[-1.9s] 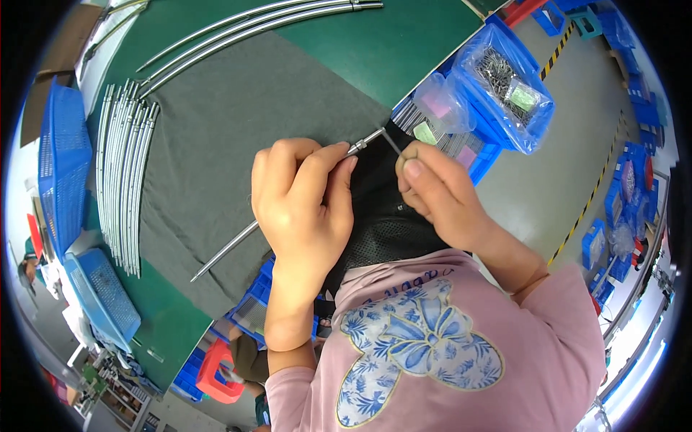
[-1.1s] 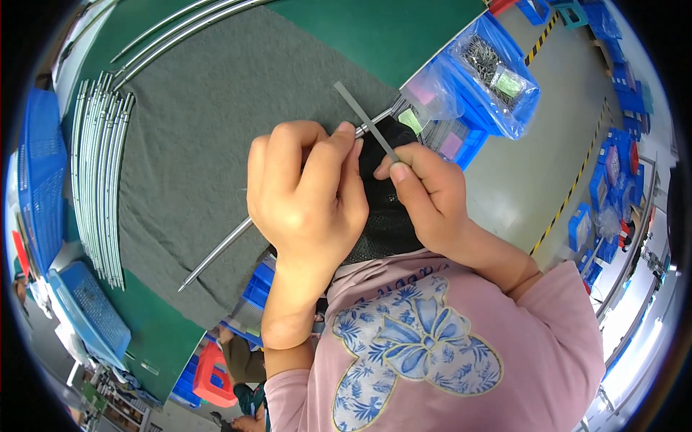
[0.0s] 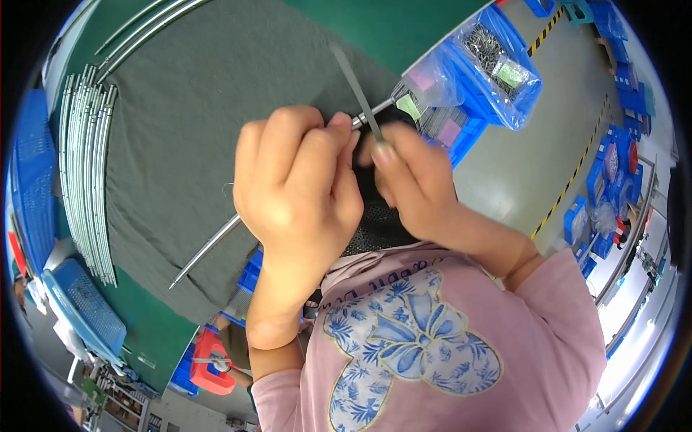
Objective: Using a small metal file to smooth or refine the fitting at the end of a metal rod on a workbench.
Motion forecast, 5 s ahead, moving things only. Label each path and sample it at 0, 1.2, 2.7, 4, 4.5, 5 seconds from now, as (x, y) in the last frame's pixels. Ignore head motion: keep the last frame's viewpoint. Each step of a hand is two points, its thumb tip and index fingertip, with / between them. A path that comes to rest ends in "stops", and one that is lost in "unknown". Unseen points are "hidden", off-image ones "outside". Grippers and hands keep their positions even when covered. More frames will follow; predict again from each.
small flat metal file: (359, 94) (380, 138) (381, 54) (366, 111) (364, 110) (351, 94)
right hand: (376, 157)/(366, 164) (384, 168)/(375, 169) (333, 117)/(347, 117) (418, 170)/(389, 136) (426, 177)/(392, 136) (412, 168)/(380, 128)

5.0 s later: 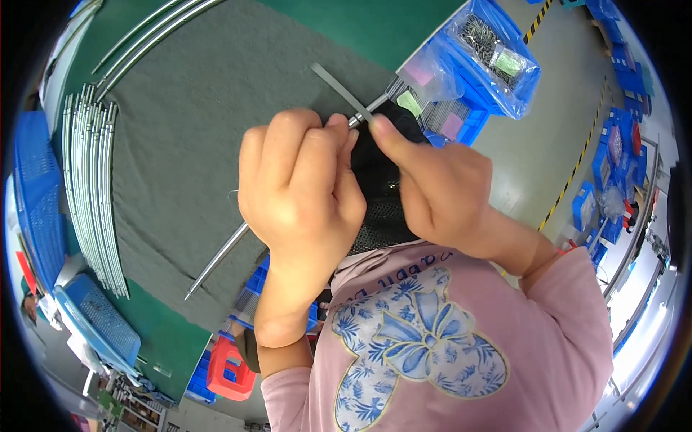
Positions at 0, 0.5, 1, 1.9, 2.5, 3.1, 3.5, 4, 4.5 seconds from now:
steel rod with collar fitting: (243, 229) (241, 232) (243, 231) (242, 232) (241, 232) (237, 239) (235, 241) (239, 234) (229, 273)
small flat metal file: (347, 96) (336, 81) (335, 93) (331, 87) (335, 89) (429, 70) (422, 49) (420, 39) (448, 51)
left hand: (338, 137)/(337, 133) (335, 137)/(334, 136) (336, 133)/(335, 133) (335, 133)/(334, 134) (332, 132)/(329, 134) (327, 139)/(324, 138) (324, 143)/(318, 142) (328, 133)/(323, 134) (343, 166)/(329, 165)
right hand: (414, 165)/(378, 127) (388, 155)/(364, 119) (408, 161)/(372, 119) (422, 165)/(380, 126) (387, 157)/(362, 125) (428, 128)/(425, 79) (378, 108)/(379, 111) (395, 82)/(406, 80) (401, 126)/(389, 113)

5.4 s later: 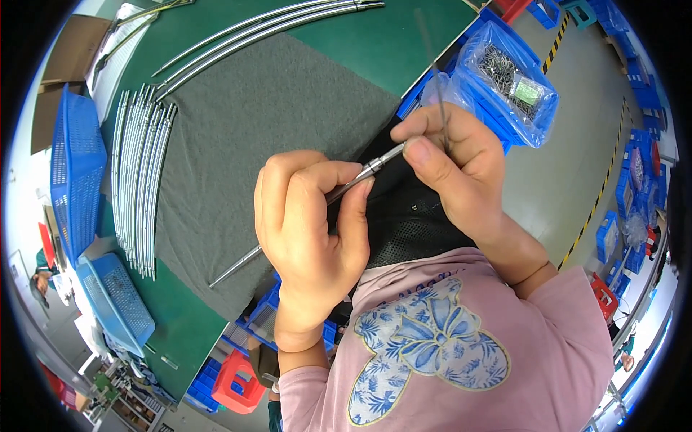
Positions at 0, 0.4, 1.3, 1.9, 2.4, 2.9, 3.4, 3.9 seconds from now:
steel rod with collar fitting: (257, 251) (269, 231) (276, 221) (280, 221) stops
small flat metal file: (438, 82) (416, 87) (378, 137) (386, 137) (377, 124) (384, 140) (377, 125) (375, 123)
left hand: (359, 181)/(350, 175) (359, 161)/(354, 152) (359, 148)/(357, 142) (364, 148)/(363, 146) stops
right hand: (412, 148)/(399, 142) (397, 123)/(391, 131) (399, 170)/(396, 176) (411, 169)/(416, 181) (399, 164)/(400, 168) (392, 172)/(390, 169) (386, 163)/(381, 162) (391, 162)/(390, 169)

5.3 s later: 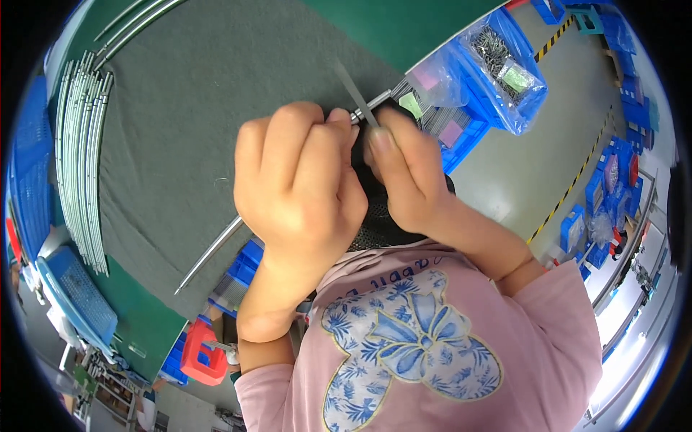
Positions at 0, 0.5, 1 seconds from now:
right hand: (362, 135)/(362, 145) (361, 132)/(357, 145) (381, 132)/(389, 164)

